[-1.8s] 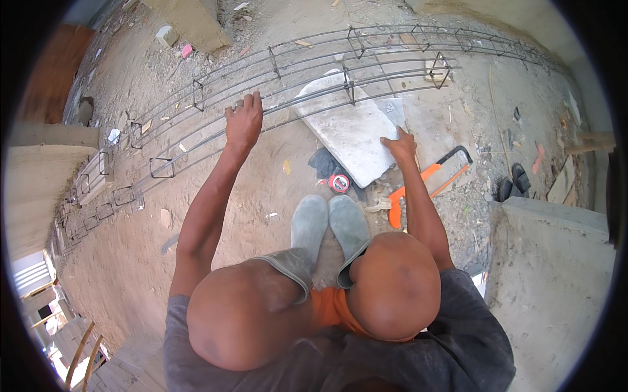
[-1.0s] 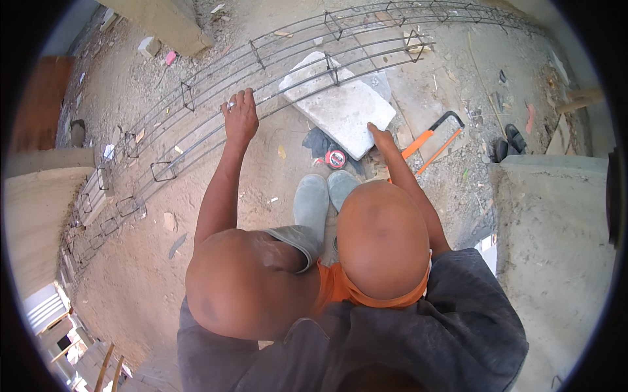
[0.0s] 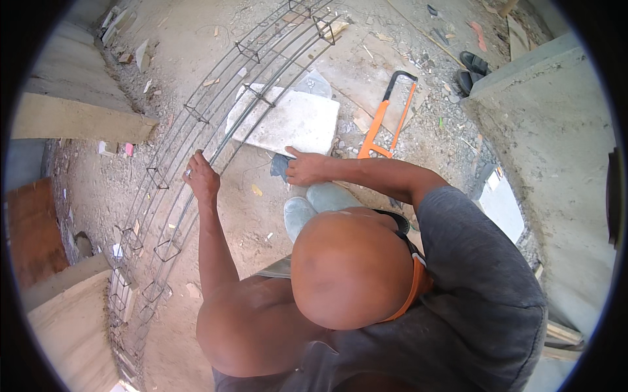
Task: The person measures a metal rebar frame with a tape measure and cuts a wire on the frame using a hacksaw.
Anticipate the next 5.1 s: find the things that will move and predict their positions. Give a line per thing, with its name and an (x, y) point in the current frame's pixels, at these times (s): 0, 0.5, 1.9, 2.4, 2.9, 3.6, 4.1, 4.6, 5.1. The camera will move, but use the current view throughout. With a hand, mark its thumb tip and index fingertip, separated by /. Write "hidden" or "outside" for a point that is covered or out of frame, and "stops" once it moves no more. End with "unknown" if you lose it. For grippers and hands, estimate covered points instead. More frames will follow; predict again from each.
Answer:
white concrete slab: (285, 120) (285, 120) (262, 130) (258, 132) (271, 127) (252, 119) stops
red and black tape measure: (363, 166) (420, 159) (497, 205) (497, 205) (497, 205) (497, 205) (497, 205) (497, 205) hidden
orange hacksaw: (387, 116) (387, 116) (387, 116) (387, 116) (387, 116) (387, 116) (387, 116) (387, 116) (449, 105)
long metal rebar frame: (201, 178) (200, 186) (208, 183) (201, 185) (212, 179) (208, 200) stops
left hand: (204, 170)/(200, 152) (200, 169)/(196, 154) (211, 170)/(207, 156) (204, 176)/(202, 155) (208, 175)/(206, 152) (156, 113)/(164, 82) (197, 58)/(199, 35) (241, 69)/(243, 64) (230, 62)/(233, 59)
right hand: (300, 178)/(296, 178) (414, 173)/(422, 153) (289, 143)/(301, 119) (288, 139)/(290, 111) (304, 140)/(307, 119) (358, 156)/(368, 148) (377, 161)/(384, 155) (397, 182)/(399, 183) (474, 157)/(467, 162)

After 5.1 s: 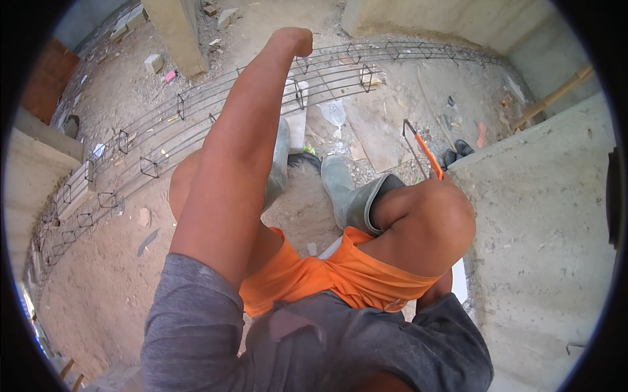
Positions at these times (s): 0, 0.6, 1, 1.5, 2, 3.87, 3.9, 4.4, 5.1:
orange hacksaw: (424, 152) (376, 86) (349, 94) (346, 98) (347, 96) (364, 110) (368, 115) (369, 107) (341, 72)
long metal rebar frame: (211, 122) (241, 99) (252, 90) (251, 91) (249, 91) (245, 93) (246, 94) (249, 92) (252, 92)
left hand: (300, 50)/(300, 52) (321, 68)/(314, 71) (330, 77)/(321, 85) stops
right hand: (430, 190)/(424, 195) (398, 111)/(396, 118) (364, 121)/(368, 123) (365, 130)/(366, 133) (362, 123)/(362, 130) (378, 137)/(373, 139) (380, 141)/(375, 143) (377, 132)/(373, 134) (353, 92)/(355, 101)

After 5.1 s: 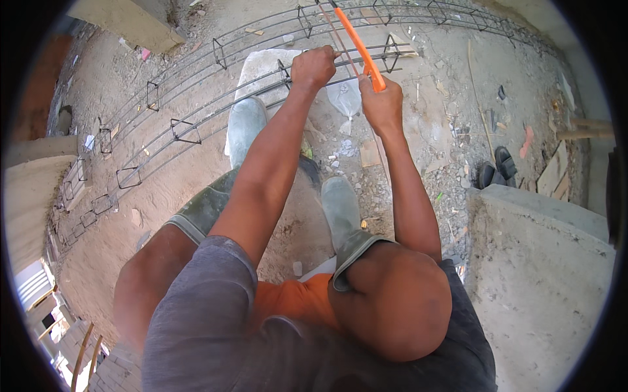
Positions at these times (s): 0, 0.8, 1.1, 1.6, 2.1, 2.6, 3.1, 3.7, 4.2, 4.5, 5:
orange hacksaw: (355, 44) (377, 107) (357, 72) (362, 72) (355, 53) (409, 180) (367, 120) (380, 95) (409, 97) (423, 127) (399, 159)
left hand: (338, 52)/(328, 58) (342, 58)/(331, 62) (332, 55)/(323, 59) (331, 56)/(321, 60) (331, 53)/(320, 57) (330, 49)/(322, 47) (321, 42)/(303, 29) (322, 42)/(302, 27) (317, 40)/(296, 24) (319, 41)/(299, 27) (315, 40)/(301, 28)
right hand: (368, 87)/(371, 100) (389, 149)/(385, 147) (373, 119)/(372, 122) (376, 121)/(373, 124) (373, 101)/(369, 110) (435, 243)/(429, 252) (407, 154)/(403, 167) (404, 131)/(399, 142) (427, 132)/(421, 143) (429, 172)/(420, 182) (427, 219)/(419, 228)

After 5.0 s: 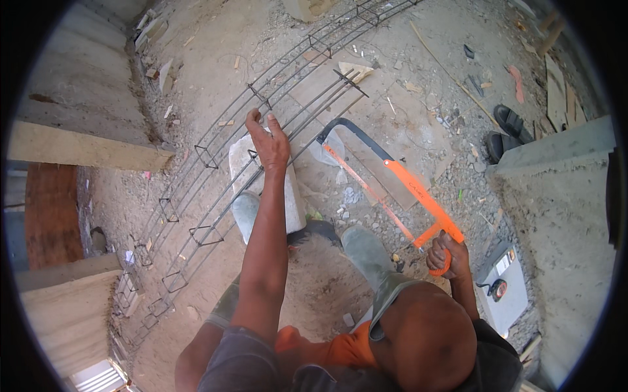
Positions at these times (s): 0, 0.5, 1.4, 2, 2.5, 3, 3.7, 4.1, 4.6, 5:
orange hacksaw: (397, 186) (371, 102) (422, 162) (410, 121) (328, 140) (349, 147) (322, 129) (336, 143) (347, 147) (330, 136)
left hand: (270, 115)/(255, 110) (267, 117)/(251, 111) (303, 130)/(292, 133) (301, 124)/(294, 126) (297, 123)/(292, 129) (298, 122)/(293, 125) (302, 126)/(296, 134) (304, 127)/(297, 136) (287, 116)/(280, 124) (304, 129)/(295, 136)
right hand: (449, 231)/(444, 243) (395, 123)/(395, 136) (459, 205)/(451, 216) (445, 197)/(440, 203) (370, 180)/(375, 191) (395, 200)/(395, 197) (364, 162)/(368, 169) (376, 180)/(377, 186) (390, 196)/(388, 201) (360, 170)/(365, 174)

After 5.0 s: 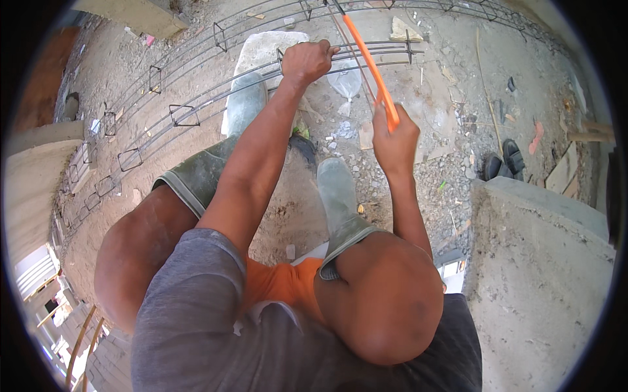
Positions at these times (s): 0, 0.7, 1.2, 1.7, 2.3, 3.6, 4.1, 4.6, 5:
orange hacksaw: (365, 61) (369, 78) (369, 85) (363, 53) (355, 51) (348, 39) (353, 50) (354, 55) (342, 20)
right hand: (378, 105)/(379, 111) (381, 125)/(382, 123) (381, 130)/(377, 131) (367, 78)/(368, 83) (368, 91)/(366, 95) (361, 77)/(362, 82) (366, 96)/(364, 101) (370, 104)/(370, 108) (354, 60)/(356, 66)

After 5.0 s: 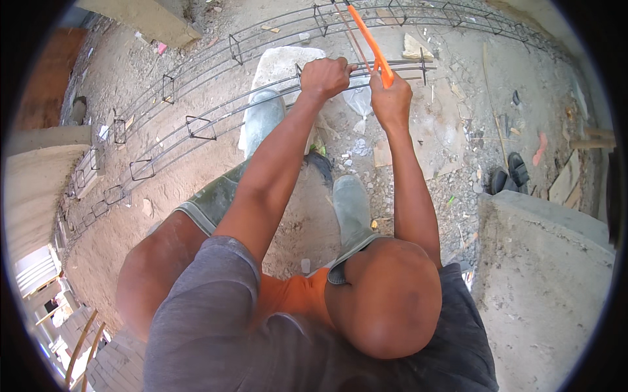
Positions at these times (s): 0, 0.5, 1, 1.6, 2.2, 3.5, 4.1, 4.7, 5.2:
orange hacksaw: (366, 41) (394, 94) (388, 81) (373, 50) (384, 97) (371, 45) (374, 67) (377, 82) (386, 96)
left hand: (356, 71)/(341, 76) (361, 71)/(346, 75) (362, 73)/(347, 77) (356, 70)/(340, 74) (348, 61)/(333, 66) (355, 67)/(340, 72) (355, 66)/(338, 69) (347, 58)/(332, 64) (347, 62)/(332, 66)
right hand: (376, 82)/(378, 87) (402, 144)/(400, 149) (398, 126)/(397, 128) (381, 92)/(384, 101) (398, 158)/(396, 156) (378, 83)/(381, 93) (390, 111)/(393, 114) (392, 129)/(392, 131) (396, 147)/(395, 144)

